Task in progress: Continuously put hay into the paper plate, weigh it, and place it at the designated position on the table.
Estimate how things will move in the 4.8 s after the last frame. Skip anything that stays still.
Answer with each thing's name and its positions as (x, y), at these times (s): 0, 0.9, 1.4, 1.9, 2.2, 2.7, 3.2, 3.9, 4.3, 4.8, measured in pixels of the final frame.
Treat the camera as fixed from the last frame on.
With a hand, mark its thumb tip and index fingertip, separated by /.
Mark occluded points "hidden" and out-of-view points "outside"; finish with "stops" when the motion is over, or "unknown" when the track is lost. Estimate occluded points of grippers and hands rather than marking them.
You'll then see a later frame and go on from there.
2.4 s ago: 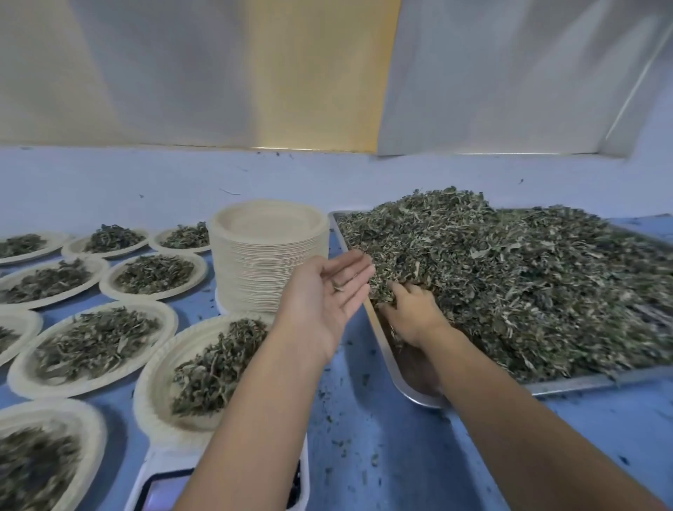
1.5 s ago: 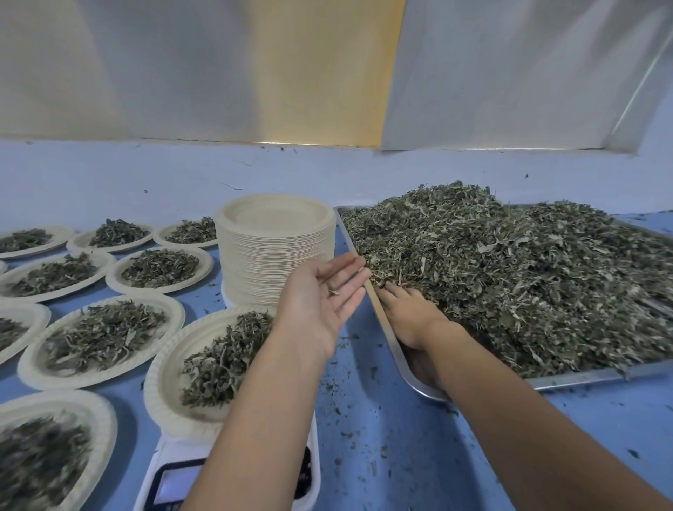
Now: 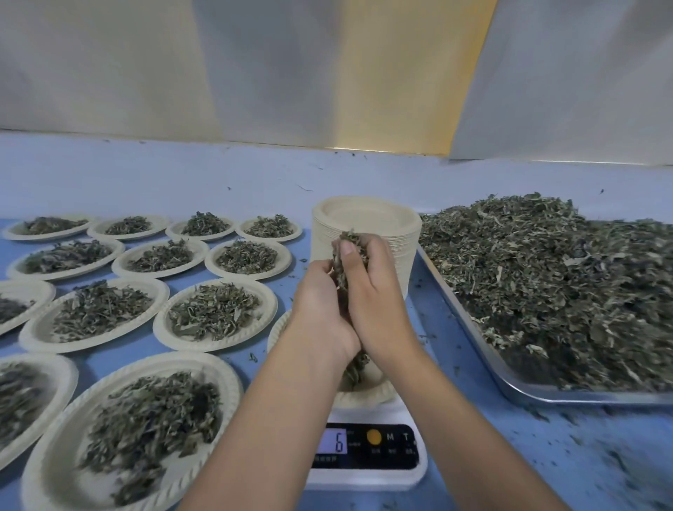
handful of hay: (346, 269) (366, 274) (370, 277) (357, 266) (349, 256) (329, 271) (335, 278) (343, 276) (417, 254) (517, 279)
left hand: (337, 257)/(364, 247) (334, 280)/(332, 268) (301, 260)/(316, 255) (278, 255)/(293, 249) (321, 261)/(330, 252) (329, 246)/(348, 234) (337, 251)/(359, 246) (339, 257)/(355, 248) (416, 231)/(433, 230) (498, 242)/(517, 253)
right hand: (340, 241)/(333, 246) (386, 239)/(369, 236) (372, 248)/(354, 252) (355, 248)/(338, 247) (354, 239)/(336, 234) (331, 257)/(316, 240) (333, 261)/(316, 255) (368, 246)/(347, 237) (435, 238)/(426, 227) (532, 279)/(530, 262)

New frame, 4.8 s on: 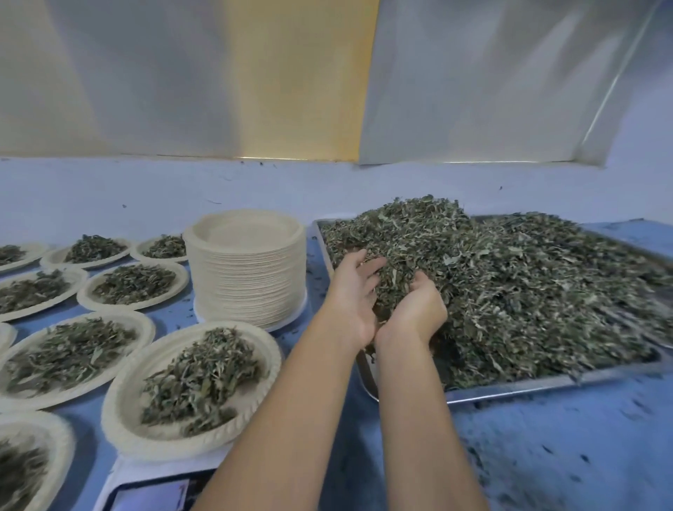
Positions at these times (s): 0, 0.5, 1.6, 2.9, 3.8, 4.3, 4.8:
paper plate with hay: (193, 388) (193, 388) (204, 380) outside outside outside outside
left hand: (369, 250)/(394, 258) (292, 252)/(326, 244) (138, 327)/(157, 315) outside outside outside outside
right hand: (408, 283)/(405, 266) (340, 265)/(328, 245) (263, 318)/(244, 305) outside outside outside outside

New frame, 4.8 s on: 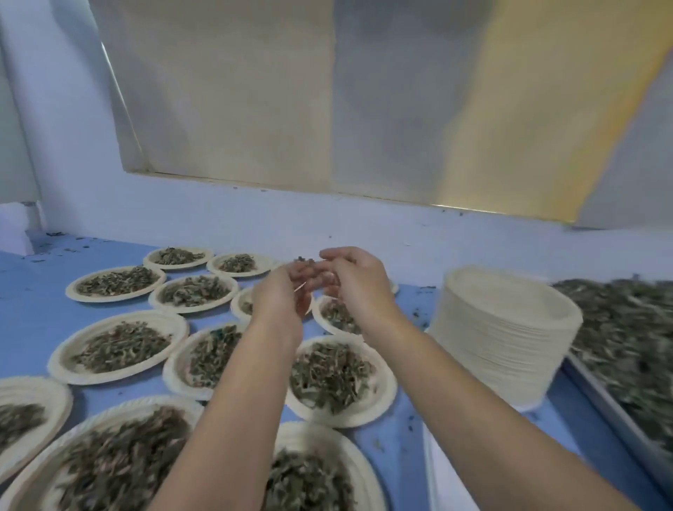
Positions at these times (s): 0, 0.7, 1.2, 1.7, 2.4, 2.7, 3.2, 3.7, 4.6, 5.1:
paper plate: (512, 296) (512, 296) (517, 296) (499, 303) (520, 407) (518, 467) (528, 481) stops
left hand: (297, 281)/(310, 266) (420, 310)/(440, 298) (434, 324)/(454, 310) (440, 309)/(449, 329) (435, 361)/(427, 369) (440, 415)/(417, 422) (424, 371)/(403, 394) (599, 369)/(590, 383) (665, 377)/(661, 397) (659, 380)/(657, 398)
right hand: (332, 264)/(319, 255) (493, 307)/(483, 316) (510, 319)/(485, 311) (472, 350)/(460, 334) (578, 366)/(581, 377) (571, 444)/(603, 453) (560, 391)/(607, 436) (631, 388)/(625, 347) (624, 361)/(625, 359) (619, 373)/(603, 357)

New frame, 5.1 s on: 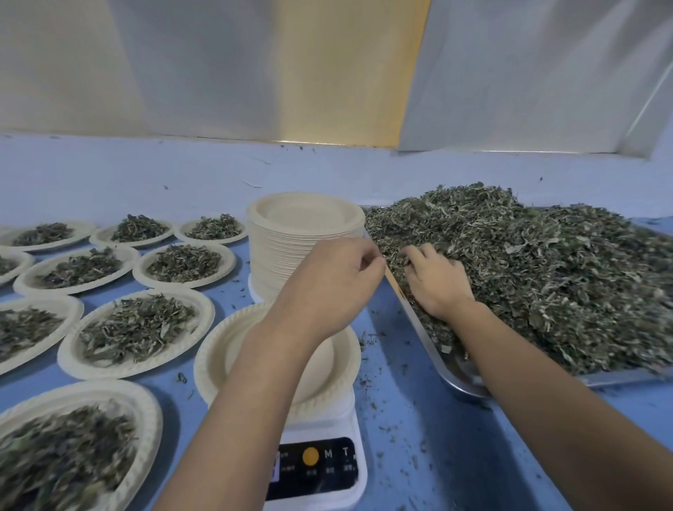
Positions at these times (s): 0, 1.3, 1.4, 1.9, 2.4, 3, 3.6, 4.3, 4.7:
handful of hay: hidden hidden hidden (448, 279) (370, 243) (267, 264) (256, 282) (267, 290) (268, 292)
left hand: (380, 254)/(385, 270) (373, 250)/(383, 266) (374, 254)/(395, 265) (411, 265)/(412, 274) (322, 248)/(350, 249) (245, 240)/(266, 247) (242, 260)/(257, 255) (240, 251)/(257, 262) (208, 255)/(234, 266)
right hand: (407, 264)/(400, 254) (422, 299)/(423, 289) (425, 290)/(431, 281) (470, 248)/(470, 250) (383, 209)/(365, 211) (255, 267)/(257, 259) (250, 284)/(244, 274) (251, 279)/(243, 274) (277, 267)/(270, 269)

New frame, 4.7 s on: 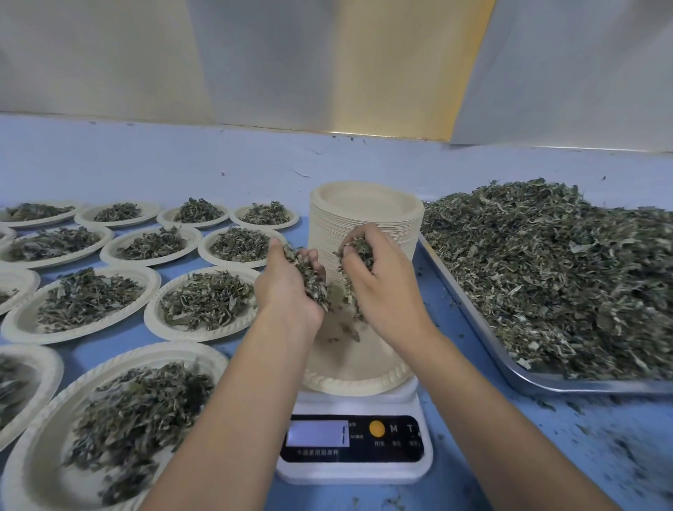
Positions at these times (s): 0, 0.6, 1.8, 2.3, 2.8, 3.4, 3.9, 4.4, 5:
handful of hay: (334, 274) (278, 263) (295, 267) (298, 269) (326, 267) (461, 243) (522, 299) hidden hidden
left hand: (278, 236)/(303, 247) (244, 222)/(271, 232) (268, 232)/(284, 237) (271, 236)/(285, 241) (300, 234)/(322, 236) (432, 223)/(439, 234) (531, 258)/(524, 261) (510, 260)/(534, 257) (388, 238)/(405, 223)
right hand: (346, 250)/(340, 251) (318, 267)/(324, 294) (344, 237)/(325, 252) (362, 227)/(340, 246) (358, 221)/(341, 245) (497, 209)/(465, 229) (531, 253)/(505, 269) (519, 274)/(511, 244) (418, 245)/(402, 226)

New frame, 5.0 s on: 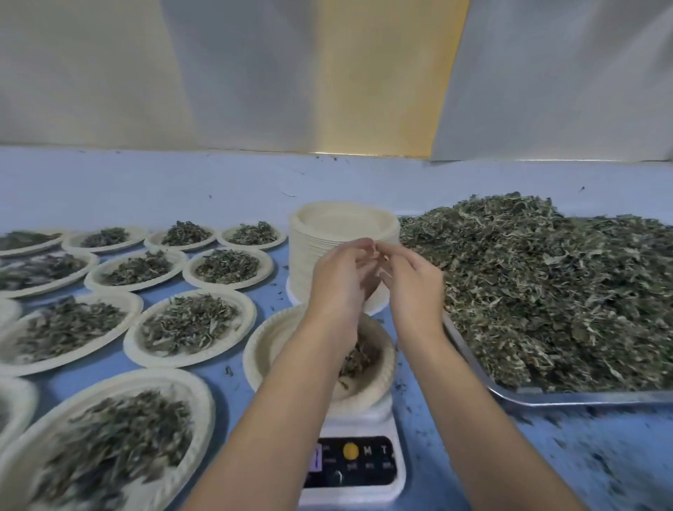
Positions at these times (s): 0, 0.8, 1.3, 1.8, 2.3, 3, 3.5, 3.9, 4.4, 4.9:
paper plate: (342, 363) (342, 363) (296, 345) (86, 289) outside outside outside outside outside hidden
left hand: (360, 257)/(376, 242) (264, 297)/(282, 283) (264, 302)/(266, 287) (61, 269)/(59, 255) outside outside unknown
right hand: (392, 263)/(374, 245) (376, 300)/(355, 289) (353, 285)/(334, 270) (182, 255)/(172, 248) (22, 281)/(28, 284) outside outside (13, 270)/(8, 271) (229, 217)/(221, 222) (318, 232)/(312, 240)

